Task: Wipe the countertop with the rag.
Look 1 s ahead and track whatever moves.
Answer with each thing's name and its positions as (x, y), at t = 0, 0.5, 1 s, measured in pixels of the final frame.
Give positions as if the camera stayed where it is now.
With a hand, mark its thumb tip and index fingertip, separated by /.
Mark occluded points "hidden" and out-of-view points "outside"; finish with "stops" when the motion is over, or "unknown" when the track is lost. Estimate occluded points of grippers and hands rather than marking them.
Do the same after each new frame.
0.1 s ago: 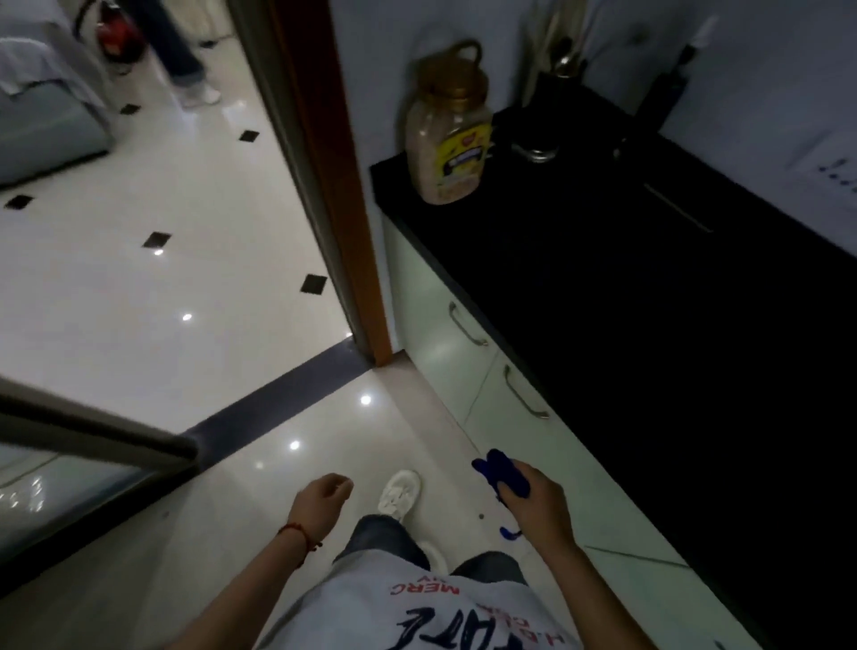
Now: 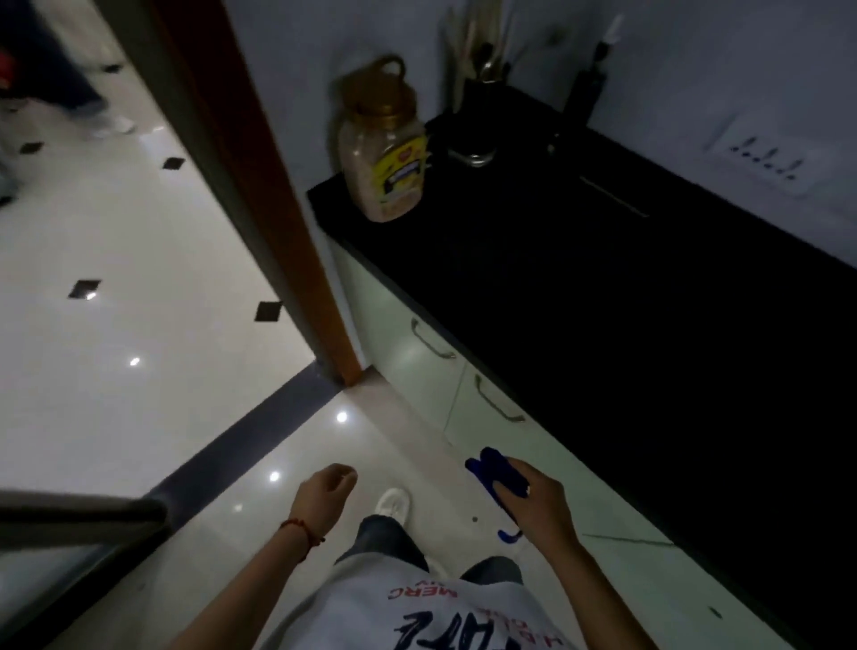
blue rag: (497, 474) (597, 413) (680, 297)
left hand: (352, 473)/(355, 471) (504, 332)/(502, 325) (559, 299)/(546, 298)
right hand: (492, 479)/(490, 463) (590, 415)/(611, 398) (682, 289)/(698, 284)

